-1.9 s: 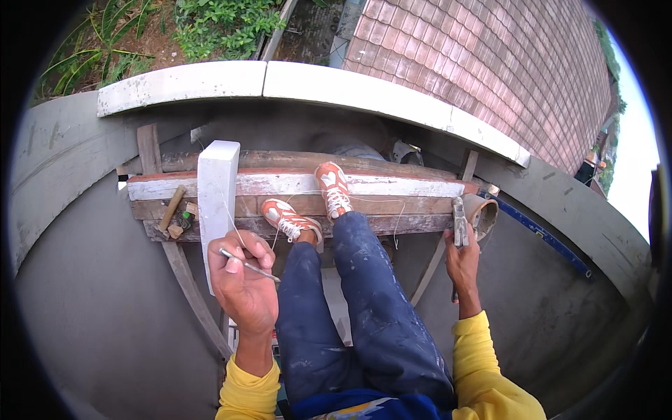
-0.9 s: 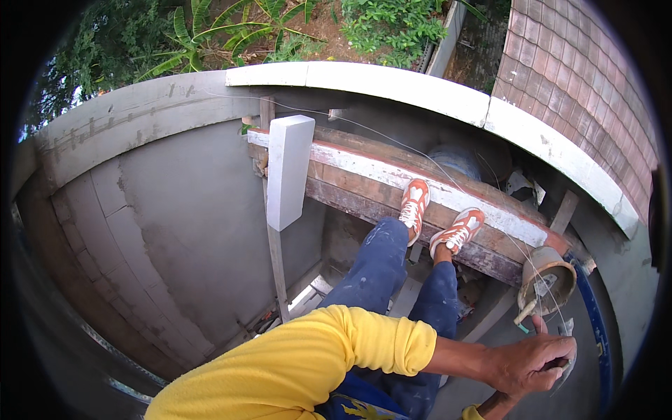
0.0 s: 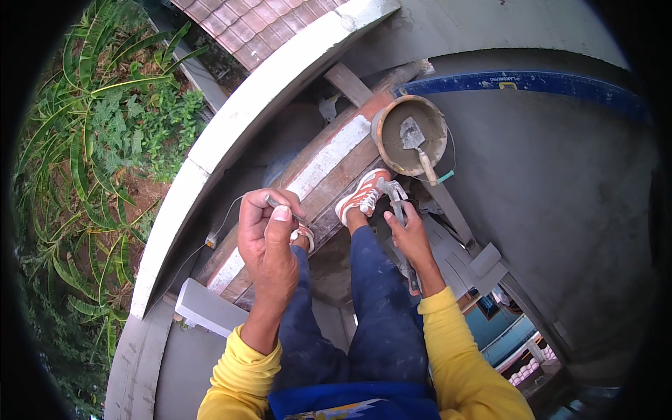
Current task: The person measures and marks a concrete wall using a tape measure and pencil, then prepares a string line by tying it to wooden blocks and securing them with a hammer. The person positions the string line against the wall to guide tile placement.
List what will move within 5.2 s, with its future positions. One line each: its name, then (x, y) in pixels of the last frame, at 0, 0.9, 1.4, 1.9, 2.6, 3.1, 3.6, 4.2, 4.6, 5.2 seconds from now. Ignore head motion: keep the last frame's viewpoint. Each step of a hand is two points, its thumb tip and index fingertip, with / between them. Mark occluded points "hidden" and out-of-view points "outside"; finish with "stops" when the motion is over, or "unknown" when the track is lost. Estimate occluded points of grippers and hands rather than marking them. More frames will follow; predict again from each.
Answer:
metal claw hammer: (398, 207) (353, 147) (368, 146) stops
steel nail: (284, 210) (384, 49) (374, 61) (395, 63) (401, 49) (405, 40) (432, 40) (416, 49) (432, 34) (406, 48)
thin white string line: (231, 208) (380, 60) (319, 76) (328, 76) (380, 53) (360, 83) (364, 87) (358, 79) (362, 62) (411, 17)
left hand: (282, 208)/(282, 202) (378, 39)/(379, 38) (373, 64)/(372, 64) (390, 63)/(389, 53) (341, 13)/(343, 0) (345, 75)/(353, 59) (392, 74)/(394, 74) (401, 33)/(395, 30) outside outside
right hand: (385, 216)/(391, 206) (341, 167)/(341, 163) (371, 74)/(376, 65) (390, 64)/(383, 65) (403, 46)/(396, 47) (405, 43)/(394, 43) (433, 42)/(422, 41) (420, 52)/(410, 54) (439, 35)/(430, 37) (407, 49)/(396, 44)

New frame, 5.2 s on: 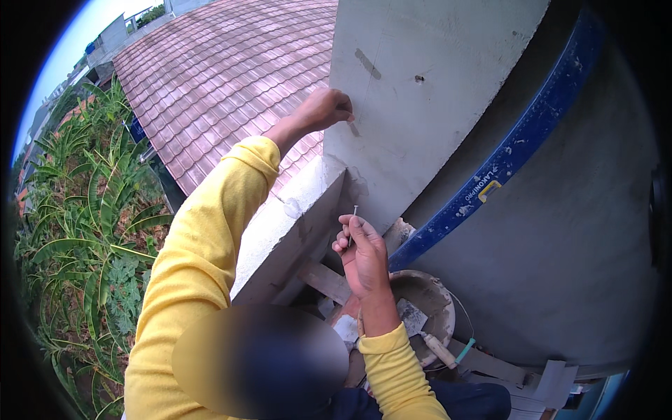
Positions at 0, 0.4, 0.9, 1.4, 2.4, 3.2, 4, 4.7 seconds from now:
steel nail: (354, 217) (349, 244) (397, 221) (378, 242) (369, 265) (382, 260) (406, 250) (371, 244)
thin white string line: (350, 173) (348, 188) (329, 225) (324, 276) (322, 298) (330, 299) (358, 244) (357, 234)
left hand: (349, 115)/(346, 109) (354, 115)/(350, 109) (372, 166)/(367, 163) (358, 222)/(356, 221) (346, 237)/(346, 240) (363, 256)/(362, 258) (357, 247)/(357, 247) (355, 240)/(353, 240)
right hand: (354, 218)/(341, 217) (349, 242)/(343, 231) (386, 198)/(380, 194) (372, 233)/(367, 230) (353, 259)/(353, 250) (372, 250)/(369, 248) (396, 245)/(387, 243) (373, 247)/(375, 238)

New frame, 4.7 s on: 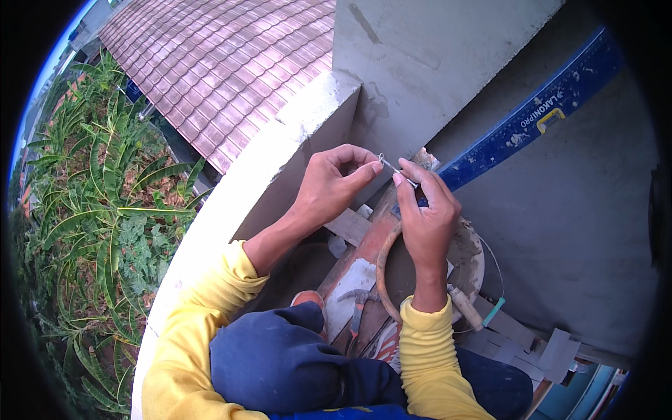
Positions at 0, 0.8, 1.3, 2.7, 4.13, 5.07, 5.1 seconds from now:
steel nail: (399, 172) (427, 133) (419, 90) (373, 42) hidden (371, 40) (372, 40)
thin white string line: (380, 159) (364, 184) (354, 145) (330, 104) (354, 142) (344, 53) (344, 52)
left hand: (377, 167)/(374, 167) (398, 130)/(395, 132) (405, 80)/(404, 81) (355, 33)/(351, 40) (372, 59)/(372, 62) (378, 28)/(381, 35) (377, 28)/(380, 35)
right hand: (401, 176)/(405, 165) (430, 137)/(431, 134) (420, 91)/(422, 91) (374, 43)/(380, 49) (360, 141)/(371, 130) (355, 337)/(366, 331) (355, 342)/(364, 334)

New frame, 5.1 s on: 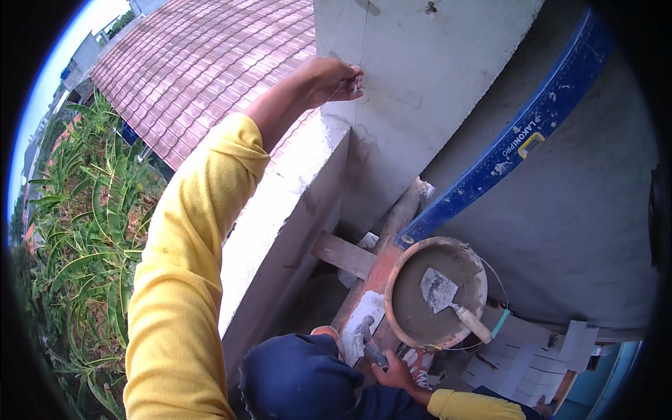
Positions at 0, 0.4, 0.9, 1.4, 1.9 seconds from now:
metal claw hammer: (372, 343) (395, 289) (341, 132) (334, 170) (344, 129)
thin white string line: (331, 97) (333, 93) (313, 109) (332, 88) (318, 104)
right hand: (372, 364)/(381, 355) (391, 328)/(393, 309) (359, 160)/(371, 155) (357, 145)/(370, 150) (363, 144)/(374, 151)

